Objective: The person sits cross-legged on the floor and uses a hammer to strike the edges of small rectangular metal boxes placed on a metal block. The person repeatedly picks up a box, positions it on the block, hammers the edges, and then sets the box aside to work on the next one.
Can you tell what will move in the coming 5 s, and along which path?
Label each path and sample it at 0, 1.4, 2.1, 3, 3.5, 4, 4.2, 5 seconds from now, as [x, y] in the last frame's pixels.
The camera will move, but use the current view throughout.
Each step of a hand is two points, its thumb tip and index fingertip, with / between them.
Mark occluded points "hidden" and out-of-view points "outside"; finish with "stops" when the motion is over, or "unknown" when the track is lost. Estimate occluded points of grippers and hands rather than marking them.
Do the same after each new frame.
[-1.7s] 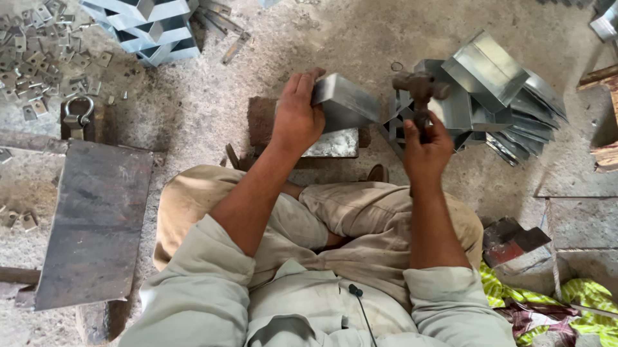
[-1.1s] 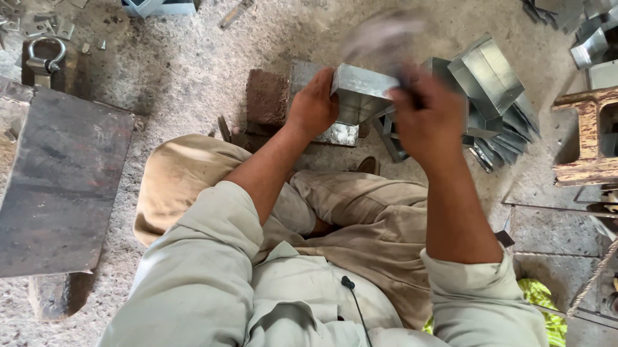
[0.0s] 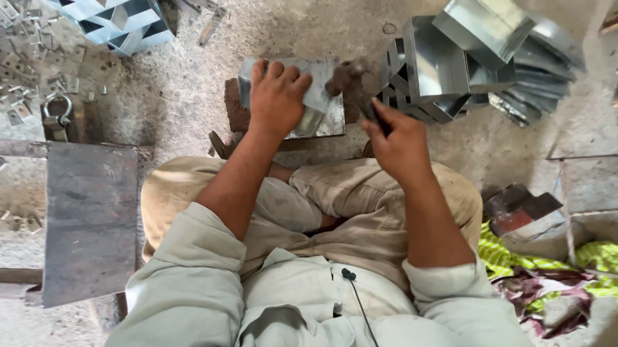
hammer: [357, 92] [521, 88] [377, 84] [325, 89] [340, 100] [326, 98] [358, 159] [337, 106]
rectangular sheet metal box: [299, 89] [303, 68] [306, 67] [282, 82] [290, 97] outside outside hidden
rectangular sheet metal box: [486, 27] [486, 27] [486, 27] [486, 27] [486, 27] [486, 27] [486, 27] [275, 93]
left hand: [300, 87]/[304, 84] [322, 109]/[269, 44] [321, 107]/[271, 45] [283, 122]/[269, 52] [286, 134]/[290, 71] [410, 19]/outside [459, 75]/[492, 19] [294, 120]/[282, 116]
right hand: [366, 125]/[376, 102] [375, 128]/[391, 97] [370, 122]/[385, 92] [333, 115]/[338, 89] [341, 125]/[354, 104] [326, 126]/[340, 100] [329, 115]/[336, 87] [336, 113]/[339, 119]

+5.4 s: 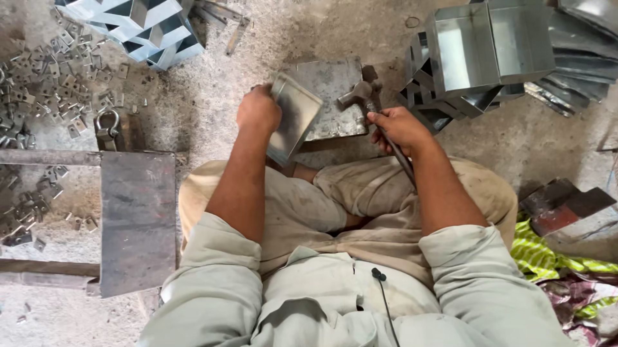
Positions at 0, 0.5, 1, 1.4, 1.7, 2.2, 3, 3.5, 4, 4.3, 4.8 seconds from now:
hammer: [369, 104] [451, 54] [384, 58] [361, 75] [356, 74] [385, 67] [396, 60] [433, 80] [540, 141] [346, 72] [368, 60]
rectangular sheet metal box: [291, 118] [306, 89] [294, 91] [291, 91] [290, 89] [305, 109] [298, 108] [281, 121] [289, 66] stops
left hand: [270, 100]/[272, 84] [313, 77]/[317, 72] [310, 83]/[314, 74] [308, 82]/[311, 76] [308, 82]/[309, 74] [324, 118]/[296, 67] [305, 138]/[278, 66] [292, 110]/[270, 84] [316, 102]/[250, 51] [316, 102]/[252, 50] [314, 101]/[246, 52]
right hand: [369, 117]/[368, 128] [433, 79]/[454, 60] [387, 89]/[396, 67] [370, 93]/[376, 72] [364, 98]/[366, 84] [382, 90]/[391, 65] [389, 90]/[401, 64] [415, 97]/[420, 96] outside/[577, 159] [366, 97]/[368, 78] [373, 100]/[380, 74]

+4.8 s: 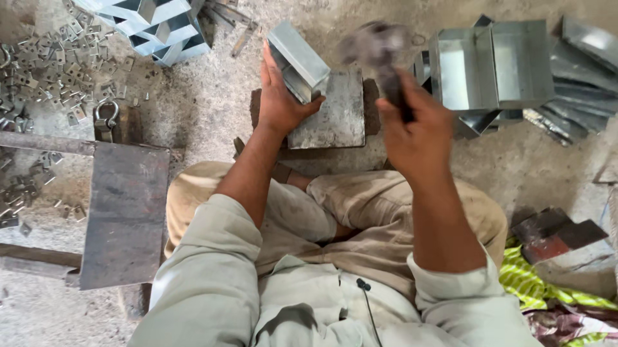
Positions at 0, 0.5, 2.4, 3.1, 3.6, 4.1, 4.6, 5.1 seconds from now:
hammer: [383, 64] [429, 46] [372, 74] [417, 63] [426, 63] [540, 136] [492, 77] [367, 82]
rectangular sheet metal box: [298, 63] [301, 61] [314, 59] [301, 101] [301, 110] [300, 93] stops
left hand: [322, 101]/[260, 46] [320, 98]/[262, 45] [328, 106]/[283, 35] [309, 126]/[309, 75] [282, 97]/[280, 86] [304, 88]/[312, 76] stops
right hand: [385, 103]/[394, 79] [407, 97]/[424, 65] [404, 106]/[410, 84] [410, 91]/[425, 71] [417, 92]/[432, 72] [520, 125]/[549, 99] [436, 107]/[452, 73] [370, 101]/[374, 93]

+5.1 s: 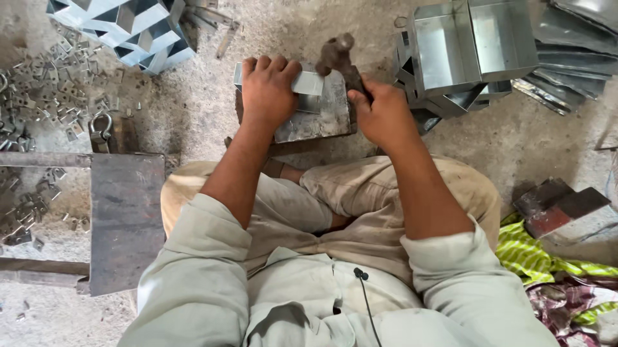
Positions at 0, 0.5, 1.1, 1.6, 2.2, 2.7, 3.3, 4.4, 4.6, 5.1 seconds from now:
hammer: [345, 67] [357, 56] [340, 62] [385, 40] [350, 65] [335, 78] [367, 62] [415, 53] [525, 112] [368, 65]
rectangular sheet metal box: [283, 85] [288, 100] [290, 104] [293, 69] [289, 60] [289, 59] [284, 60] [291, 77] [288, 66] [283, 62]
left hand: [287, 86]/[294, 70] [301, 134]/[284, 63] [292, 137]/[291, 69] [307, 112]/[249, 36] [312, 100]/[256, 41] [311, 101]/[257, 42] [299, 104]/[247, 41] [301, 116]/[263, 51] [312, 107]/[248, 49] [304, 104]/[243, 46]
right hand: [349, 86]/[354, 78] [362, 80]/[371, 64] [346, 84]/[350, 72] [384, 71]/[387, 68] [398, 108]/[395, 92] [368, 106]/[371, 90] [367, 93]/[368, 90] [416, 86]/[407, 76] [558, 122]/[525, 112] [373, 104]/[375, 91]

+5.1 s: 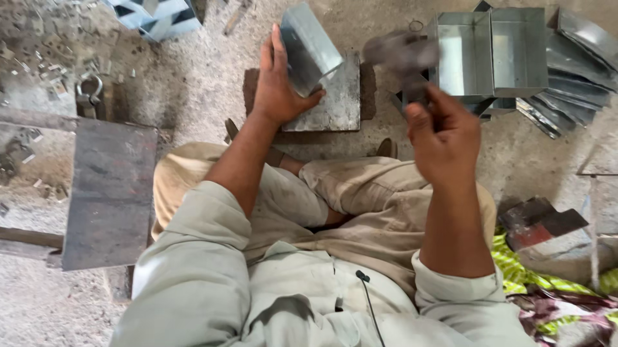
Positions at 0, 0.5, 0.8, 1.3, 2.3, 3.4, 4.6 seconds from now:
hammer: [408, 66] [384, 69] [371, 68] [402, 68] [403, 82] [386, 70] [368, 96]
rectangular sheet metal box: [310, 49] [310, 79] [312, 78] [312, 79] [306, 81] [323, 88] hidden
left hand: [322, 96]/[271, 25] [312, 115]/[300, 48] [312, 114]/[302, 49] [283, 42]/[247, 0] [330, 124]/[306, 111] [308, 127]/[342, 63] outside
right hand: [408, 107]/[408, 93] [384, 97]/[388, 90] [371, 102]/[377, 94] [400, 88]/[398, 90] [390, 96]/[391, 93] [388, 105]/[401, 76] [361, 123]/[381, 85]

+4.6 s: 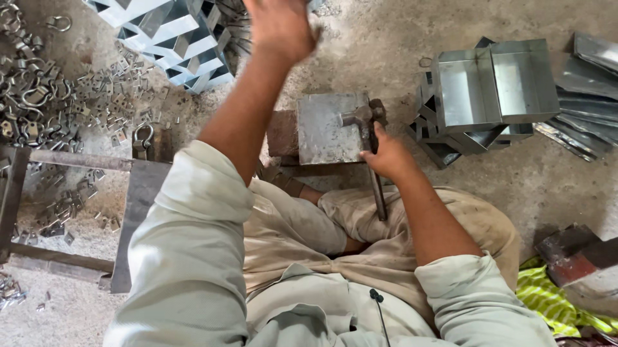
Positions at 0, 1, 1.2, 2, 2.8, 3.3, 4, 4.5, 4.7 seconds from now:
hammer: [367, 130] [364, 133] [358, 122] [380, 136] [374, 123] [378, 119] [425, 83] [382, 104] [376, 108]
rectangular sheet metal box: [466, 89] [402, 54] [311, 89] [325, 124] [305, 120] [308, 122] [311, 124] stops
left hand: [330, 41]/[314, 1] [408, 91]/[401, 87] [340, 104]/[325, 103] [303, 113]/[313, 94] [309, 112]/[313, 103] [311, 117]/[316, 106] [316, 117]/[320, 108] stops
right hand: [361, 155]/[379, 120] [357, 140]/[368, 124] [357, 145]/[368, 118] [378, 146]/[376, 145] [369, 138]/[372, 131] [377, 136]/[382, 122] [423, 116]/[439, 93] [388, 133]/[396, 109] [381, 133]/[389, 109]

